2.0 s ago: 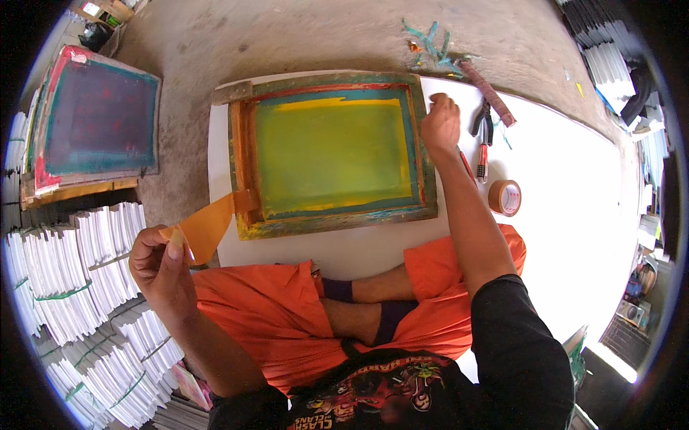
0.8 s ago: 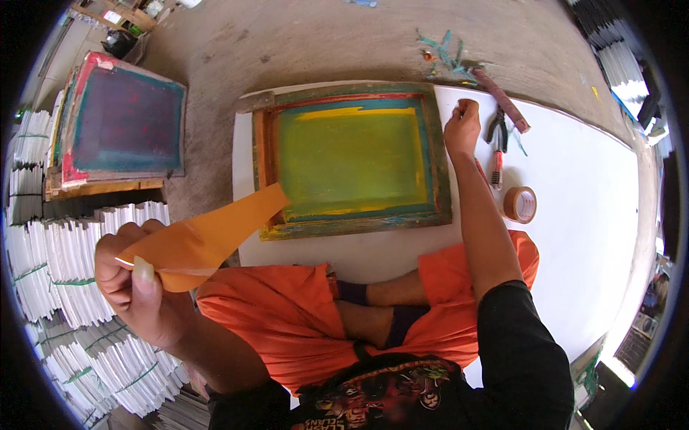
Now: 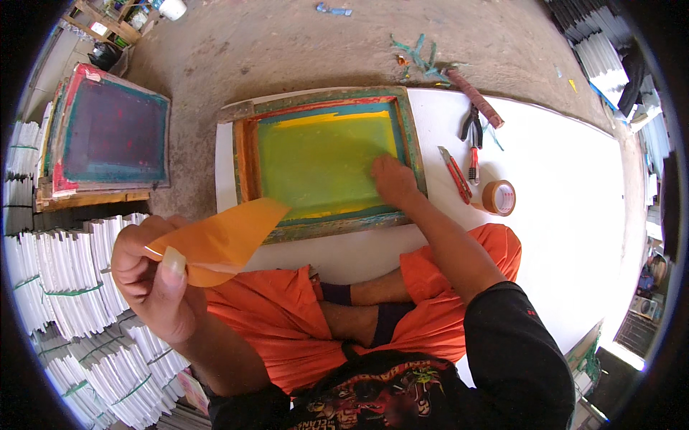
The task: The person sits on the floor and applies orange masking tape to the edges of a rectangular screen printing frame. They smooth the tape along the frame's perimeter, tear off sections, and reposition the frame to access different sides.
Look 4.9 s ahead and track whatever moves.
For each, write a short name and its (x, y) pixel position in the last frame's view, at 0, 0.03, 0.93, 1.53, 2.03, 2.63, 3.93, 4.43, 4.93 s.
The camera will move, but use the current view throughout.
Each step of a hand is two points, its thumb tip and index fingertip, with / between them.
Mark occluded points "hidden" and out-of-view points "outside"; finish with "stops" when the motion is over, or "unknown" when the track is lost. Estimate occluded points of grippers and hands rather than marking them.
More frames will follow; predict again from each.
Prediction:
strip of orange tape: (224, 239) (224, 239) (243, 225) (297, 186) (260, 179) (148, 207) (210, 193) (223, 197) (240, 186)
left hand: (175, 260)/(165, 248) (175, 260)/(165, 248) (205, 235)/(191, 220) (263, 180)/(246, 157) (177, 148)/(188, 128) (70, 236)/(71, 184) (119, 189)/(136, 144) (128, 185)/(147, 141) (155, 177)/(178, 131)
right hand: (378, 169)/(382, 165) (382, 163)/(385, 160) (357, 193)/(355, 187) (338, 147)/(339, 141) (344, 205)/(339, 197) (302, 219)/(307, 206) (358, 204)/(363, 186) (377, 195)/(375, 178) (391, 207)/(377, 215)

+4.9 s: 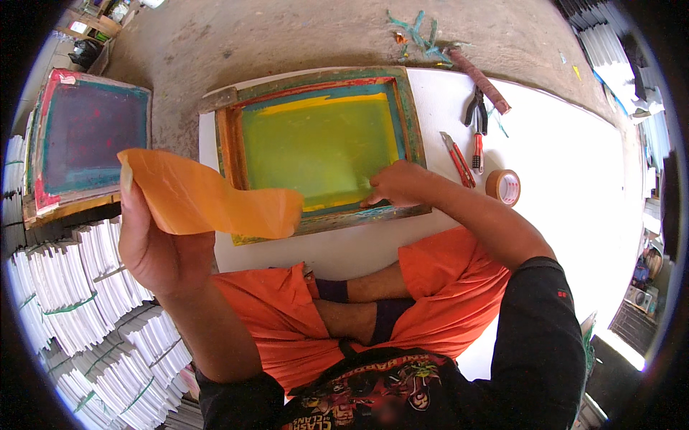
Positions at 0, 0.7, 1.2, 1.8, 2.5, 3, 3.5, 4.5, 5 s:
strip of orange tape: (213, 201) (232, 199) (248, 196) (253, 211) (296, 220) (264, 246) (265, 236) (265, 240) (285, 212)
left hand: (118, 202)/(135, 146) (143, 192)/(159, 140) (165, 179)/(182, 136) (169, 197)/(184, 152) (186, 196)/(211, 145) (172, 227)/(187, 186) (168, 211)/(185, 175) (188, 224)/(204, 186) (214, 186)/(234, 152)
right hand: (388, 196)/(373, 204) (405, 185)/(395, 186) (407, 173)/(406, 170) (409, 156)/(412, 154) (406, 182)/(405, 179) (406, 175)/(404, 167) (402, 181)/(401, 173) (401, 176)/(401, 174) (421, 142)/(419, 135)

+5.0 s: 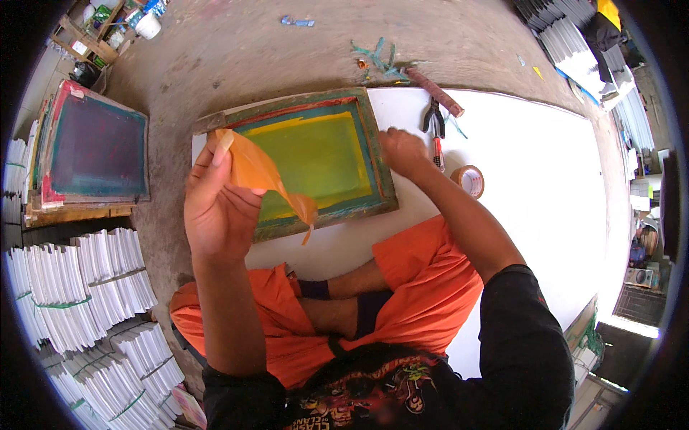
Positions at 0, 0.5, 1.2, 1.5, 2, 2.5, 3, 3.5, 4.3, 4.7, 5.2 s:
strip of orange tape: (265, 175) (278, 171) (253, 184) (261, 186) (291, 186) (299, 188) (294, 187) (303, 199) (303, 204) (304, 216) (304, 221)
left hand: (217, 155)/(232, 132) (233, 150)/(250, 132) (156, 145)/(171, 120) (149, 154)/(163, 135) (189, 195)/(190, 193) (211, 207)/(212, 207) (205, 207)/(206, 206) (217, 214)/(214, 216) (221, 230)/(220, 224) (227, 238)/(231, 235) (223, 243)/(231, 237)
right hand: (386, 152)/(384, 146) (375, 181)/(370, 173) (329, 227)/(325, 221) (344, 209)/(338, 198) (389, 178)/(391, 176) (395, 170)/(393, 168) (392, 166)/(392, 163) (395, 178)/(400, 164) (400, 185)/(387, 180) (401, 196)/(386, 193) (400, 202)/(387, 199)

